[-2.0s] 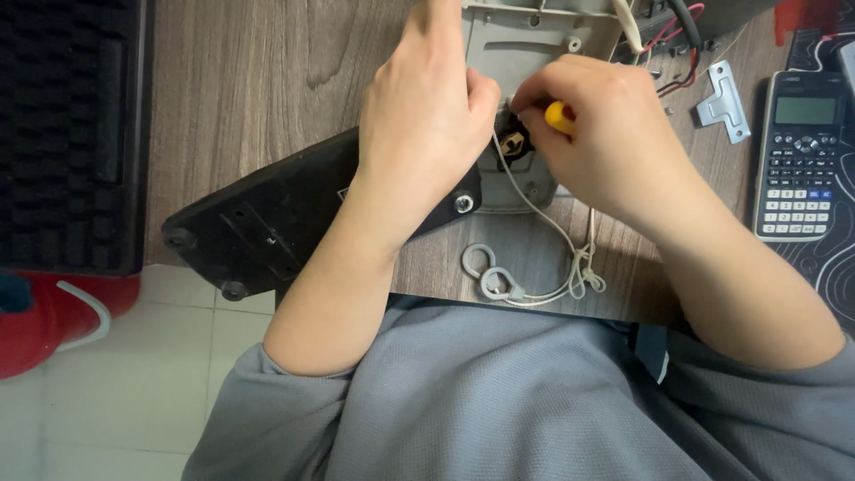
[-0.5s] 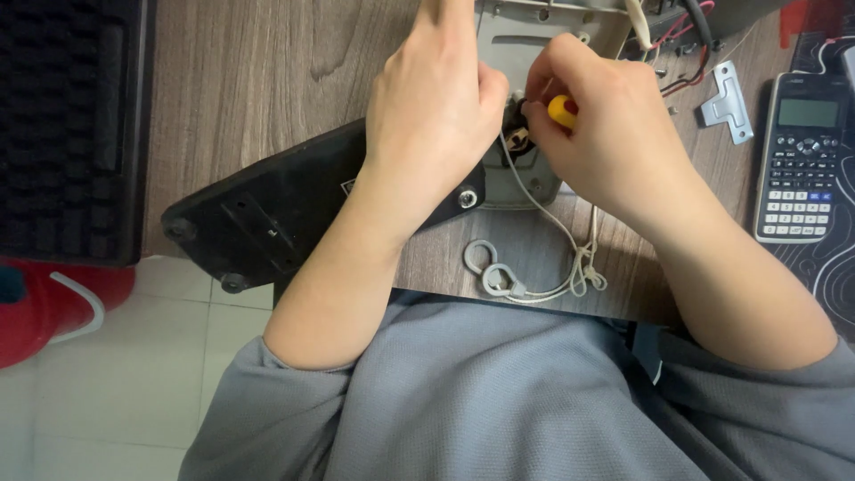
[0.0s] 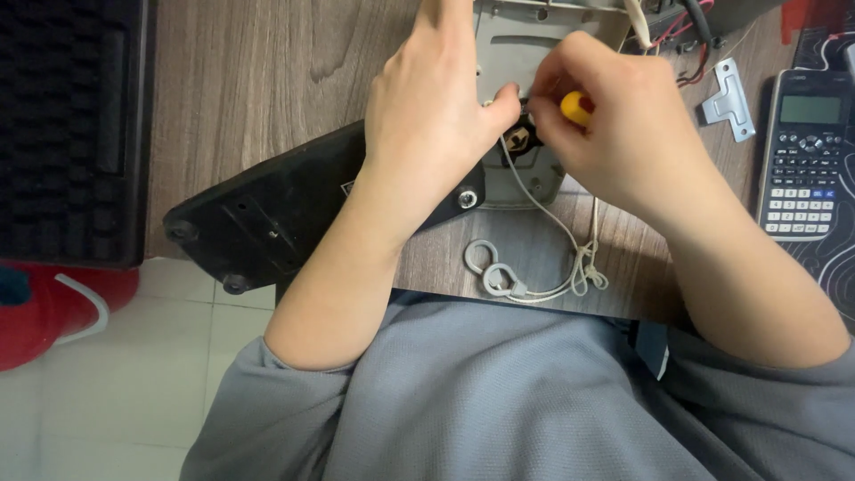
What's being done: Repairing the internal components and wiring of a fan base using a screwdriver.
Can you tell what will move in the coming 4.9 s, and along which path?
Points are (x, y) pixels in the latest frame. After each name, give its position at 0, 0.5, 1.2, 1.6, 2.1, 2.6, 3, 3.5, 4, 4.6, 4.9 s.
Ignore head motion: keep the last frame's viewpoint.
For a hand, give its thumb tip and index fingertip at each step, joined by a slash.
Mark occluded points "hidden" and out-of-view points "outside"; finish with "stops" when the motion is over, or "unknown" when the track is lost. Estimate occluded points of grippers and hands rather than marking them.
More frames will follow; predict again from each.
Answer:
yellow and red screwdriver: (577, 107) (757, 206) (636, 159) (645, 182) (589, 189) (587, 183) (602, 168) (626, 165) (591, 165) (594, 161) (577, 173)
left hand: (510, 87)/outside (512, 106)/outside (517, 100)/outside (519, 102)/outside (515, 101)/(474, 1) (517, 105)/outside (517, 104)/outside (510, 100)/outside (509, 101)/outside (519, 94)/outside (516, 100)/outside
right hand: (541, 104)/(549, 93) (777, 246)/(761, 197) (651, 245)/(650, 173) (618, 234)/(632, 173) (579, 221)/(598, 198) (585, 210)/(594, 198) (617, 190)/(596, 173) (631, 168)/(636, 136) (628, 176)/(631, 200) (607, 186)/(678, 236) (617, 193)/(647, 226)

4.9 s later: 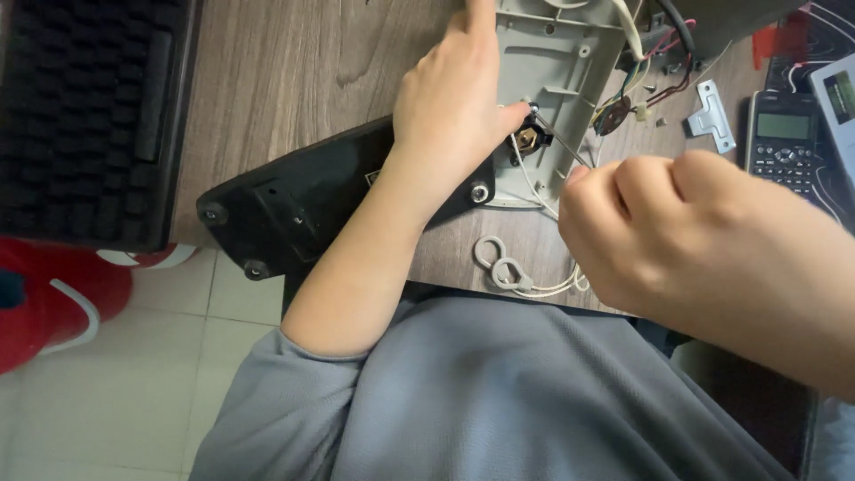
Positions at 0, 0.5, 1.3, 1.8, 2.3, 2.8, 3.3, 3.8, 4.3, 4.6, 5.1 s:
yellow and red screwdriver: (583, 163) (579, 154) (573, 132) (571, 112) (588, 117) (600, 176) (592, 172) (585, 188) (579, 180) (601, 175) hidden
left hand: (523, 109)/(489, 7) (526, 107)/(494, 17) (522, 104)/(494, 12) (523, 105)/(491, 5) (523, 105)/outside (522, 104)/(488, 20) (522, 114)/(491, 22) (524, 106)/(488, 26) (524, 110)/(490, 24) (530, 103)/outside (602, 153)/(597, 156)
right hand: (618, 178)/(645, 209) (635, 182)/(632, 213) (628, 199)/(584, 195) (640, 128)/(586, 124) (647, 144)/(584, 150) (602, 193)/(634, 192) (621, 177)/(607, 192) (601, 196)/(605, 207) (604, 180)/(599, 201) (641, 178)/(626, 207) (682, 207)/(640, 207)

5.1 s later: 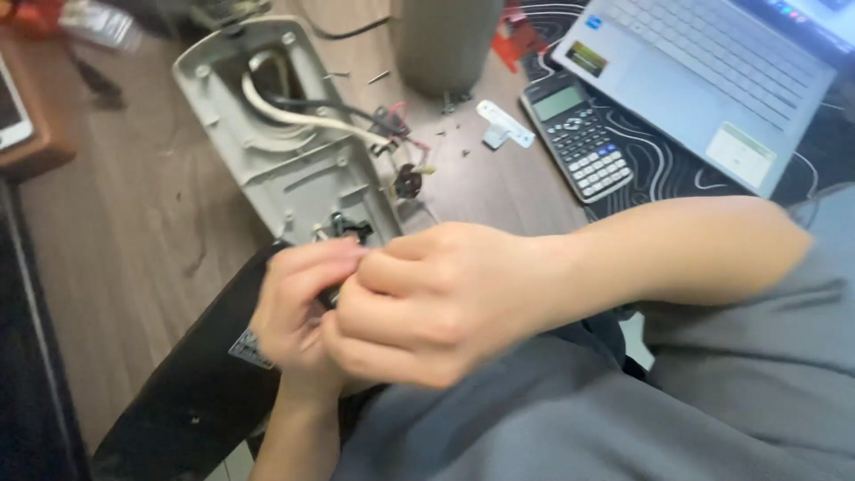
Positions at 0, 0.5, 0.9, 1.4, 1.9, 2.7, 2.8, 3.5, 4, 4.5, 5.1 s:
yellow and red screwdriver: hidden hidden hidden (380, 315) (376, 307) (370, 282) (372, 283) (338, 281) (376, 275) (349, 280) (386, 274)
small silver screw: hidden hidden (335, 224) (332, 226) (329, 224) (330, 225) (330, 225) (315, 230) (328, 221) (318, 231) (335, 218)
left hand: (341, 280)/(359, 268) (390, 297)/(377, 261) (347, 267)/(374, 264) (365, 270)/(381, 268) (381, 294)/(387, 276) (345, 266)/(364, 244) (290, 255)/(311, 223) (308, 220)/(275, 181) (296, 216)/(278, 178) stops
right hand: (352, 341)/(366, 325) (372, 307)/(407, 304) (375, 322)/(341, 319) (372, 349)/(400, 302) (379, 341)/(373, 314) (388, 329)/(372, 290) (386, 330)/(383, 284) (378, 305)/(365, 307) (400, 308)/(396, 287) (391, 302)/(384, 299) (401, 312)/(409, 281)

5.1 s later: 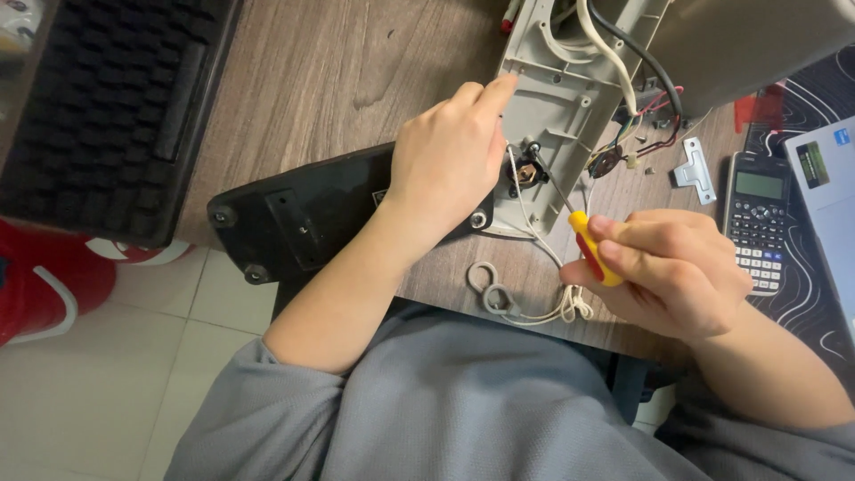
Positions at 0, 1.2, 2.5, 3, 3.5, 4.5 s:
yellow and red screwdriver: (583, 227) (783, 257) (628, 251) (599, 246) (636, 224) (627, 224)
small silver screw: hidden hidden (578, 238) (545, 233) hidden hidden
left hand: (491, 125)/(508, 79) (501, 138)/(511, 88) (520, 275)/(500, 247) (532, 244)/(520, 220) (514, 187)/(501, 178) (498, 184)/(499, 188)
right hand: (566, 268)/(609, 247) (660, 176)/(670, 173) (585, 237)/(584, 232) (559, 241)/(550, 229) (539, 214)/(537, 217) (525, 225)/(544, 237)

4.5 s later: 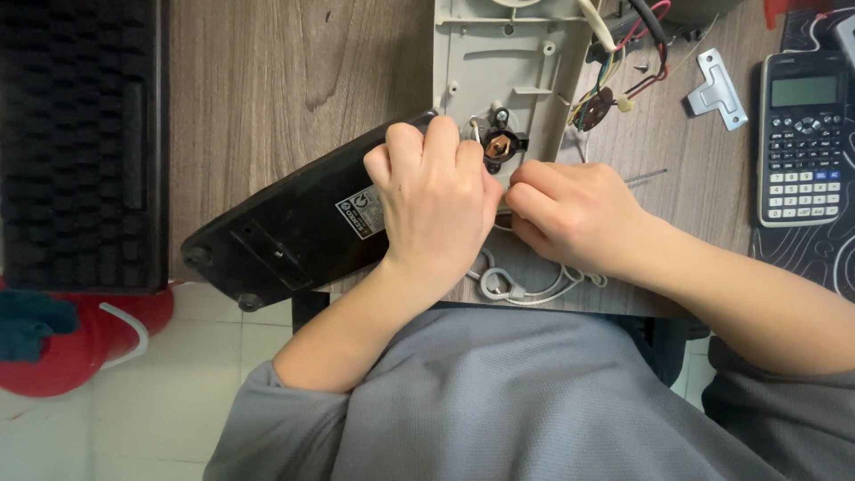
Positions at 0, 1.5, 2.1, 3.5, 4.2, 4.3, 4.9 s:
yellow and red screwdriver: (625, 180) (616, 174) (612, 161) (612, 129) (637, 141) (632, 139) (615, 141)
right hand: (512, 201)/(532, 211) (508, 193)/(507, 191) (501, 181)/(516, 191) (497, 171)/(517, 182) (498, 155)/(546, 179) (497, 163)/(537, 175) (500, 164)/(513, 175)

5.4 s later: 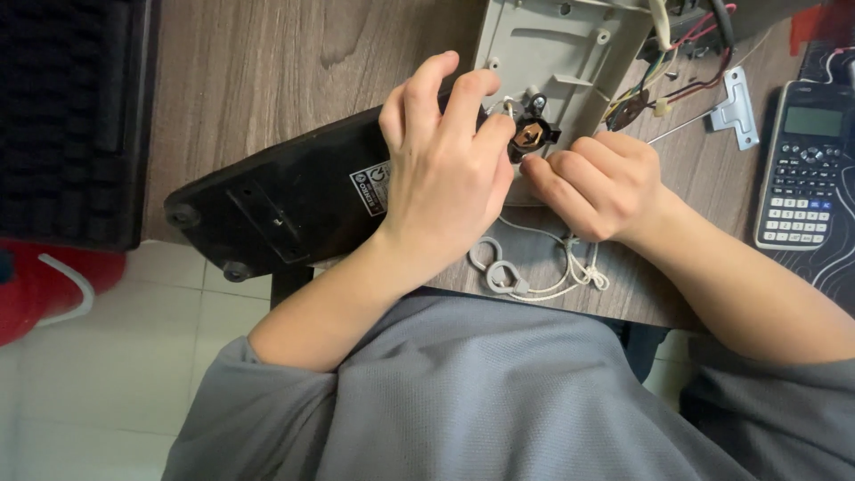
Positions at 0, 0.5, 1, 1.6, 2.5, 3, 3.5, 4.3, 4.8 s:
yellow and red screwdriver: (652, 140) (639, 141) (634, 142) (632, 144) (641, 149) (633, 252) (619, 259) (592, 253) (569, 234)
left hand: (491, 141)/(494, 140) (489, 143)/(492, 143) (487, 140)/(491, 144) (486, 141)/(491, 143) (500, 153)/(493, 147) (498, 157)/(493, 148) (506, 157)/(497, 145) (505, 156)/(497, 147) (506, 164)/(497, 144)
right hand: (533, 156)/(543, 165) (529, 158)/(537, 166) (527, 157)/(541, 176) (521, 162)/(552, 192) (522, 163)/(538, 176) (595, 231)/(598, 199) (640, 332)/(638, 275) (594, 310)/(601, 270) (580, 297)/(567, 271)

